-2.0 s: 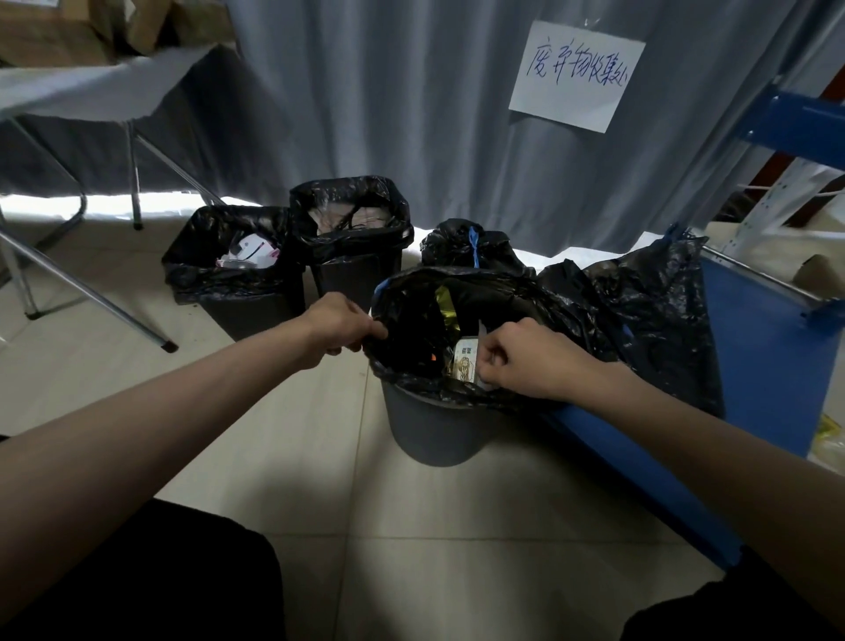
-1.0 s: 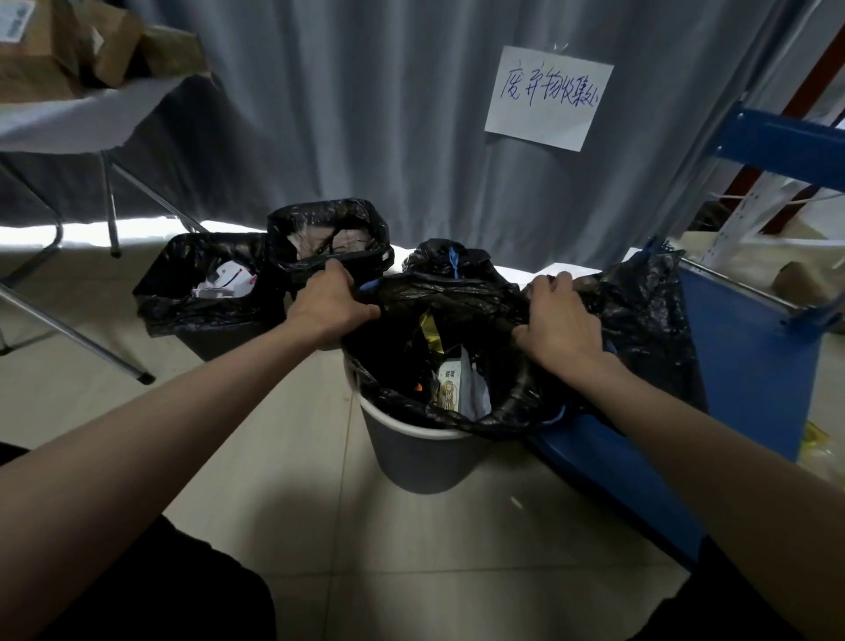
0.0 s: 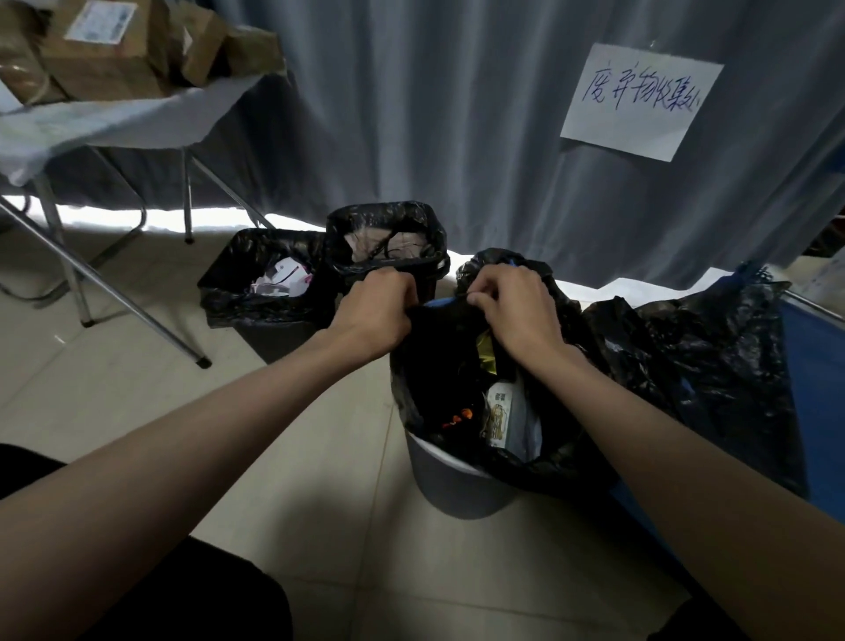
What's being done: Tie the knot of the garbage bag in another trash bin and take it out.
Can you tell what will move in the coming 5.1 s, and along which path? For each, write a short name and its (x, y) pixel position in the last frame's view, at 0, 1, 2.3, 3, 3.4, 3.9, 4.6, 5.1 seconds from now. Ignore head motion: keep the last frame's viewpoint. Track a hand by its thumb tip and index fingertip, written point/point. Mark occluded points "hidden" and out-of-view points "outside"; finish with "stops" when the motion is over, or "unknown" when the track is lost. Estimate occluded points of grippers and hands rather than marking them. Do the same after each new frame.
left hand: (399, 316)/(415, 309) (407, 267)/(410, 270) (433, 262)/(425, 262) (441, 267)/(429, 246) (427, 342)/(422, 337) (464, 315)/(451, 302) (448, 283)/(433, 294) (464, 258)/(457, 265)
right hand: (472, 294)/(470, 295) (475, 317)/(479, 317) (479, 330)/(485, 330) (436, 301)/(440, 305) (459, 276)/(465, 279) (452, 245)/(451, 252) (461, 320)/(463, 316) (477, 334)/(482, 335)

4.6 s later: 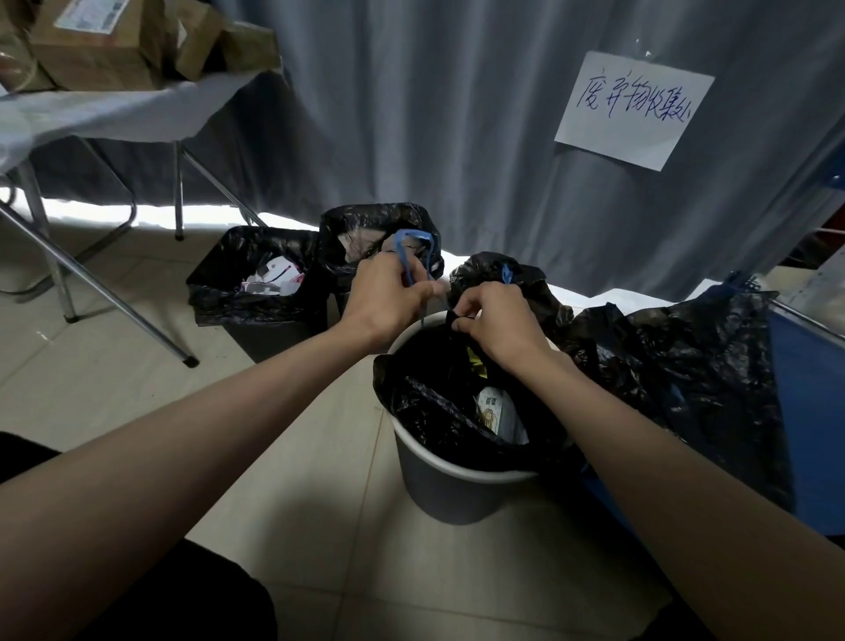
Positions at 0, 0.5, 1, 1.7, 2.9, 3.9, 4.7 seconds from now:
black garbage bag with blue drawstring: (465, 399) (468, 401) (484, 404) (514, 408) (490, 414) (491, 429) (491, 428)
left hand: (441, 284)/(425, 296) (457, 259)/(450, 266) (509, 298)/(498, 268) (541, 331)/(547, 332) (506, 369)/(508, 378) (530, 404)/(515, 397) (516, 403)/(504, 388)
right hand: (453, 323)/(455, 318) (468, 337)/(474, 338) (537, 393)/(554, 374) (618, 415)/(626, 420) (597, 301)/(591, 303) (632, 267)/(627, 270) (599, 263)/(590, 276)

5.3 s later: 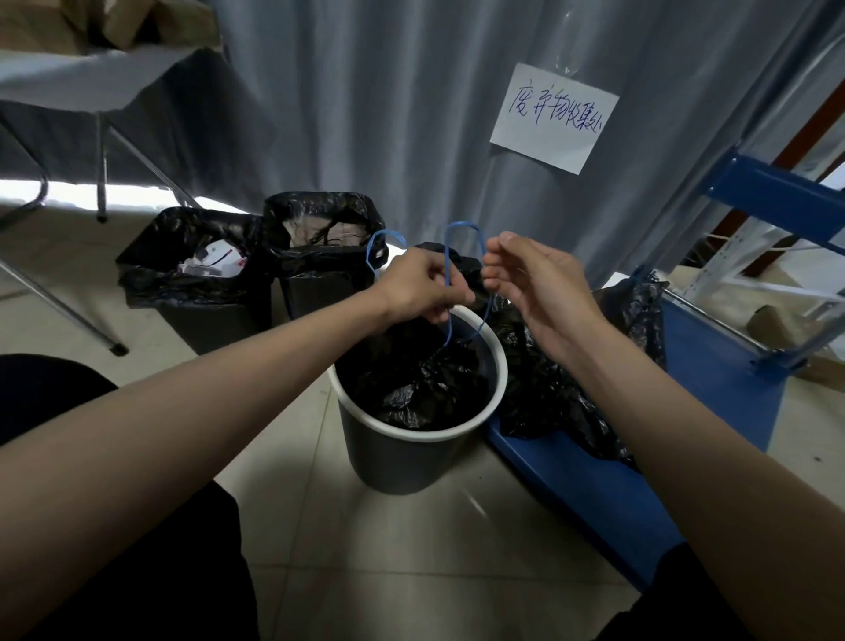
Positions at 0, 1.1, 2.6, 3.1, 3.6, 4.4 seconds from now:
left hand: (469, 298)/(457, 294) (397, 245)/(390, 255) (475, 189)/(457, 227) (485, 193)/(474, 223) (414, 291)/(403, 295) (448, 332)/(444, 317)
right hand: (499, 240)/(487, 249) (466, 279)/(458, 298) (417, 313)/(426, 321) (410, 298)/(399, 310) (445, 287)/(428, 306) (438, 309)/(438, 312)

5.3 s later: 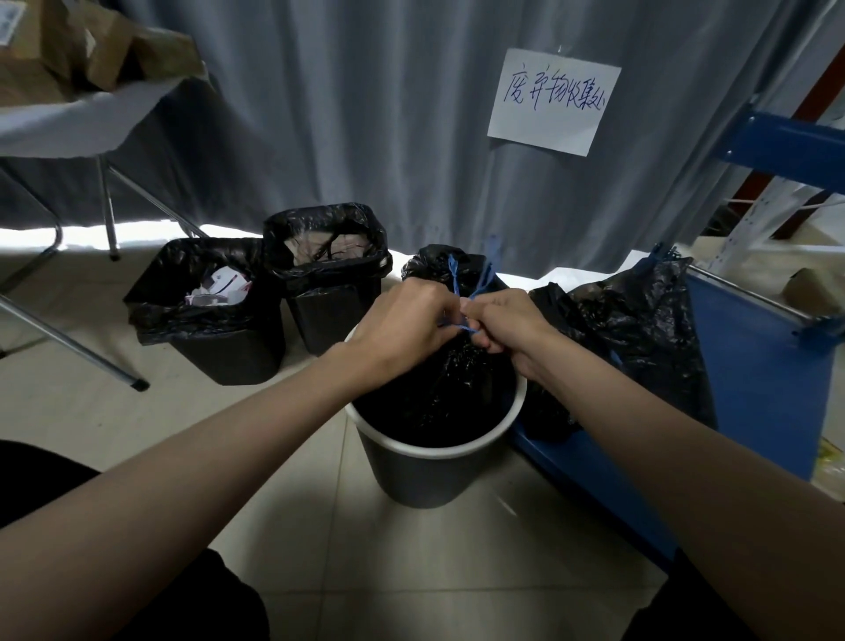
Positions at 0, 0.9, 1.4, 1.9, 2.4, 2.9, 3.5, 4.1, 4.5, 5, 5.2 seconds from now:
black garbage bag with blue drawstring: (442, 394) (426, 389) (427, 387) (429, 397) (425, 402) (430, 408) (431, 398) (432, 398) stops
left hand: (460, 326)/(455, 321) (428, 308)/(423, 319) (405, 307)/(411, 313) (426, 338)/(410, 331) (432, 360)/(438, 339) (427, 353)/(425, 353) (417, 336)/(414, 329) (443, 297)/(440, 285) (451, 349)/(433, 337) (403, 345)/(396, 341) (428, 344)/(413, 322)
right hand: (462, 303)/(467, 319) (431, 323)/(433, 336) (461, 305)/(475, 332) (449, 368)/(471, 377) (450, 357)/(447, 359) (444, 366)/(435, 370) (441, 314)/(425, 320) (428, 328)/(424, 338) (452, 321)/(434, 327) (445, 312)/(434, 325) (442, 308)/(432, 321)

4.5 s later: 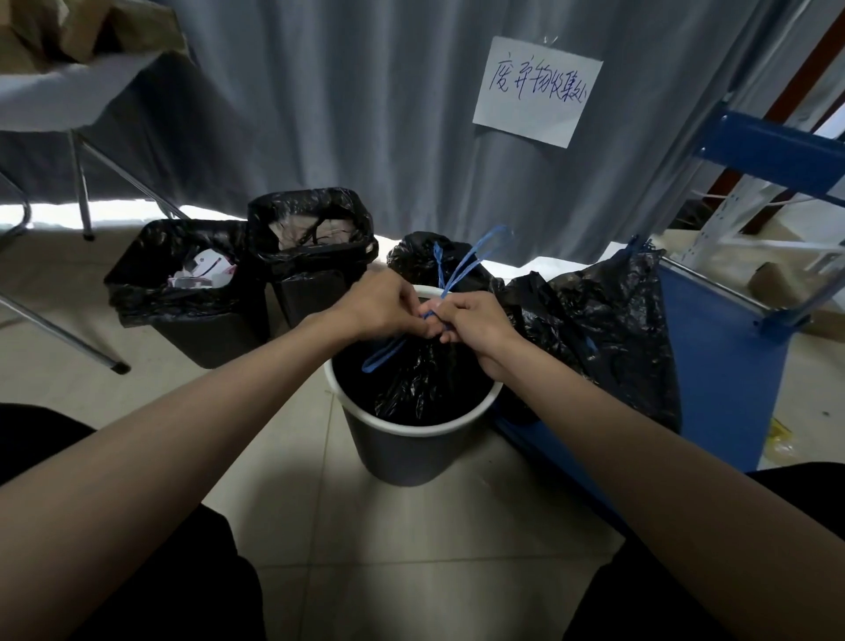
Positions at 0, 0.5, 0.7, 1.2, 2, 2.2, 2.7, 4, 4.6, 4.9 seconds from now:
left hand: (436, 333)/(418, 322) (389, 329)/(382, 325) (413, 328)/(399, 307) (436, 330)/(436, 320) (449, 356)/(431, 354) (448, 341)/(435, 337) (438, 332)/(441, 329) (416, 320)/(417, 325) (408, 322)/(406, 325) (408, 325)/(400, 327)
right hand: (436, 307)/(419, 312) (430, 297)/(419, 310) (427, 294)/(417, 306) (425, 295)/(416, 295) (443, 304)/(433, 323) (449, 306)/(439, 324) (446, 303)/(437, 317) (425, 325)/(427, 330) (443, 339)/(439, 343) (437, 354)/(429, 359)

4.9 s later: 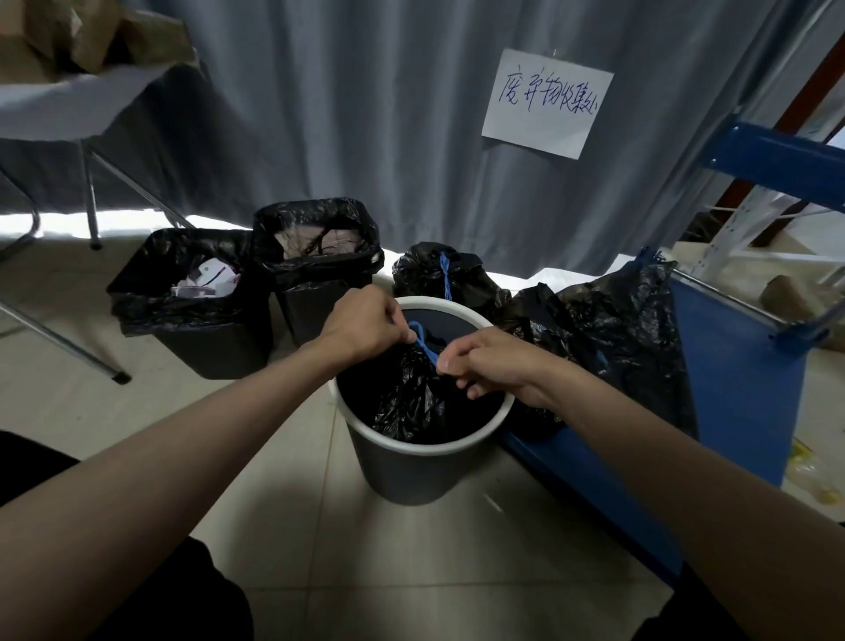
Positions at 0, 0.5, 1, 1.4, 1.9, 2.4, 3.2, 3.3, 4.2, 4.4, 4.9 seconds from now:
left hand: (415, 336)/(407, 338) (414, 343)/(407, 343) (403, 326)/(398, 323) (415, 281)/(401, 288) (426, 330)/(428, 319) (428, 330)/(423, 313) (428, 342)/(423, 325) (428, 344)/(422, 330) (447, 339)/(434, 336) (447, 338)/(438, 337) (448, 349)/(434, 345)
right hand: (445, 367)/(437, 372) (450, 372)/(452, 385) (429, 307)/(422, 308) (409, 326)/(407, 327) (435, 315)/(420, 322) (430, 319)/(419, 323) (429, 326)/(431, 320) (428, 323)/(430, 321) (449, 319)/(441, 322) stops

